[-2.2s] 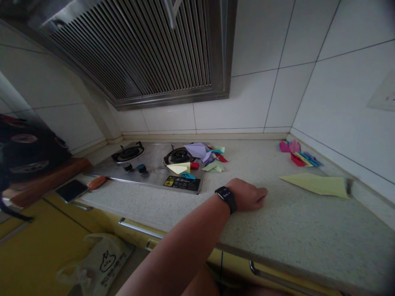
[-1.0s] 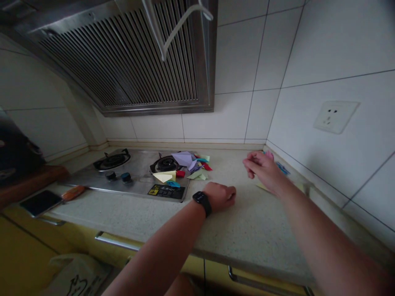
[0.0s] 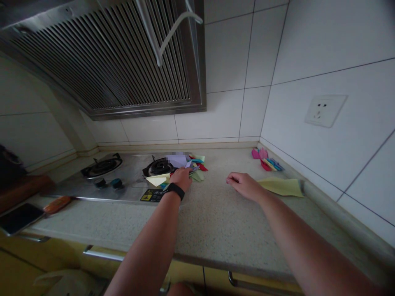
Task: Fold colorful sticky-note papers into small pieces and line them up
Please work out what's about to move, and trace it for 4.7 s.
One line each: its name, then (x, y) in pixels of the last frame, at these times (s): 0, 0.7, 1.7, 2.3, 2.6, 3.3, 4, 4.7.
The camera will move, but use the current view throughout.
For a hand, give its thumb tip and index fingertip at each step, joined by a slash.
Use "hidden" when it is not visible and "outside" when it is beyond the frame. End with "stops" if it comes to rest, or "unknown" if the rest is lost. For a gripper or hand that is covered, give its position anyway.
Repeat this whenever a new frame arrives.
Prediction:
left hand: (190, 178)/(192, 171) (214, 185)/(219, 182) (219, 183)/(219, 176) (220, 184)/(219, 179) (217, 182)/(218, 179) (219, 185)/(219, 183) (218, 181)/(218, 182) (217, 181)/(220, 182)
right hand: (228, 180)/(228, 184) (224, 185)/(223, 183) (222, 179)/(222, 174) (221, 182)/(221, 180) (221, 180)/(221, 177) (222, 180)/(222, 182) stops

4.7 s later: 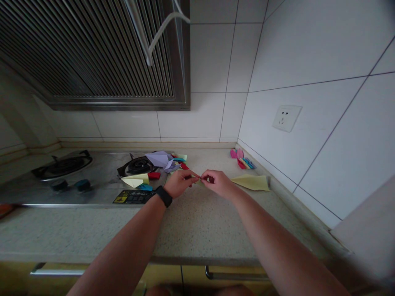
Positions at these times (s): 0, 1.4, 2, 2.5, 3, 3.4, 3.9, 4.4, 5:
small light green folded paper: (198, 178) (194, 172) (195, 171) (194, 173) (202, 166) (218, 147) (236, 162) stops
left hand: (198, 179)/(200, 180) (188, 166)/(190, 168) (187, 166)/(188, 174) (186, 165)/(186, 173) (187, 167)/(186, 169) (191, 171)/(190, 173) (194, 176)/(194, 177) (195, 177)/(196, 179) (196, 179)/(197, 181)
right hand: (203, 182)/(202, 181) (207, 175)/(203, 173) (209, 169)/(205, 170) (208, 172)/(204, 174) (214, 173)/(209, 171) (222, 168)/(220, 155) (233, 171)/(238, 172) stops

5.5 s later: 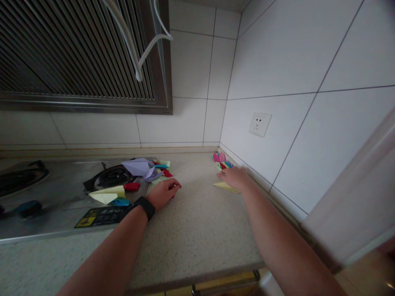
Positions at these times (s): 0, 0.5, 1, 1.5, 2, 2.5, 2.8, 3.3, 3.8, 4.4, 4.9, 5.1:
small lavender folded paper: (149, 173) (149, 173) (149, 173) (150, 170) (150, 167) (150, 163) (178, 178) (189, 185) (191, 189) (191, 188) (193, 189) (194, 194)
left hand: (180, 187)/(180, 189) (181, 187)/(181, 189) (180, 189)/(182, 191) (164, 177)/(167, 174) (158, 175)/(156, 170) (157, 165)/(153, 161) (179, 177)/(176, 170) (190, 188)/(189, 186) (189, 191)/(190, 190) (193, 191)/(191, 189) (192, 193)/(188, 193) (193, 197)/(189, 195)
right hand: (218, 174)/(224, 177) (219, 170)/(222, 173) (193, 197)/(188, 193) (194, 196)/(190, 194) (195, 196)/(191, 194) (196, 196)/(192, 194) (194, 186)/(191, 186) (193, 188)/(192, 186) (197, 190)/(193, 189) (194, 189)/(193, 185) (195, 190)/(197, 189) (197, 195)/(198, 194)

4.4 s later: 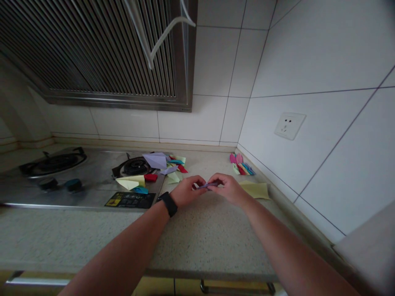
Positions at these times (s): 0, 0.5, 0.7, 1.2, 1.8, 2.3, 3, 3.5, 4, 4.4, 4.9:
small lavender folded paper: (206, 186) (208, 188) (209, 193) (210, 197) (207, 187) (210, 196) (211, 186) (210, 182) (207, 179) (202, 180) (203, 176)
left hand: (208, 190)/(206, 187) (207, 191)/(203, 190) (208, 195)/(204, 193) (210, 201)/(205, 200) (208, 191)/(206, 188) (209, 199)/(207, 196) (205, 189)/(202, 191) (203, 180)/(200, 183) (202, 177)/(199, 173) (203, 178)/(201, 181) (205, 183)/(203, 185)
right hand: (209, 187)/(208, 184) (211, 188)/(212, 188) (212, 194)/(213, 193) (213, 195)/(214, 194) (212, 190)/(212, 188) (214, 197)/(215, 194) (217, 185)/(217, 184) (217, 184)/(217, 184) (215, 181)/(215, 185) (209, 183)/(209, 186) (212, 182)/(211, 176)

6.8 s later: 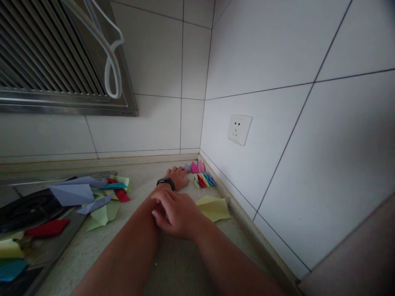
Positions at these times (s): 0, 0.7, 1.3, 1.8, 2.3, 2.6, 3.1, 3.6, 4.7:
small red folded paper: (48, 229) (48, 229) (48, 229) (48, 229) (48, 229) (48, 229) (48, 229) (48, 229) (61, 221)
left hand: (189, 179)/(191, 171) (189, 180)/(191, 171) (189, 180)/(192, 172) (188, 180)/(191, 171) (176, 191)/(179, 185) (164, 222)/(168, 210) (155, 238)/(161, 219) (148, 243)/(155, 225) (55, 229)/(75, 211)
right hand: (155, 215)/(152, 199) (153, 215)/(151, 201) (152, 216)/(151, 202) (152, 216)/(150, 203) (161, 207)/(156, 197) (163, 204)/(158, 202) (157, 212)/(157, 214) (159, 213)/(157, 215) (160, 214)/(159, 216)

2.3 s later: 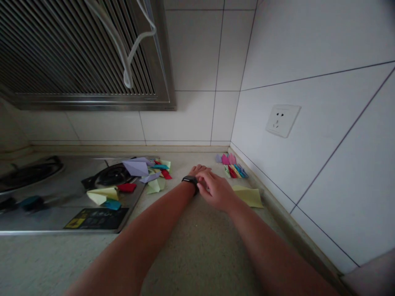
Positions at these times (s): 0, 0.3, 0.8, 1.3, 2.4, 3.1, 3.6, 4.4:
small red folded paper: (127, 187) (127, 187) (127, 187) (127, 187) (133, 185) (172, 189) (186, 190) (190, 189)
left hand: (209, 178)/(211, 173) (201, 200)/(204, 192) (195, 209)/(199, 197) (191, 211)/(194, 200) (130, 189)/(139, 180) (172, 194)/(177, 188) (185, 184)/(183, 180) (187, 190)/(186, 190)
right hand: (201, 186)/(197, 178) (202, 184)/(198, 182) (197, 190)/(196, 192) (198, 191)/(196, 193) (198, 192)/(197, 194) (197, 195)/(195, 196) (195, 188)/(191, 183) (193, 192)/(194, 193)

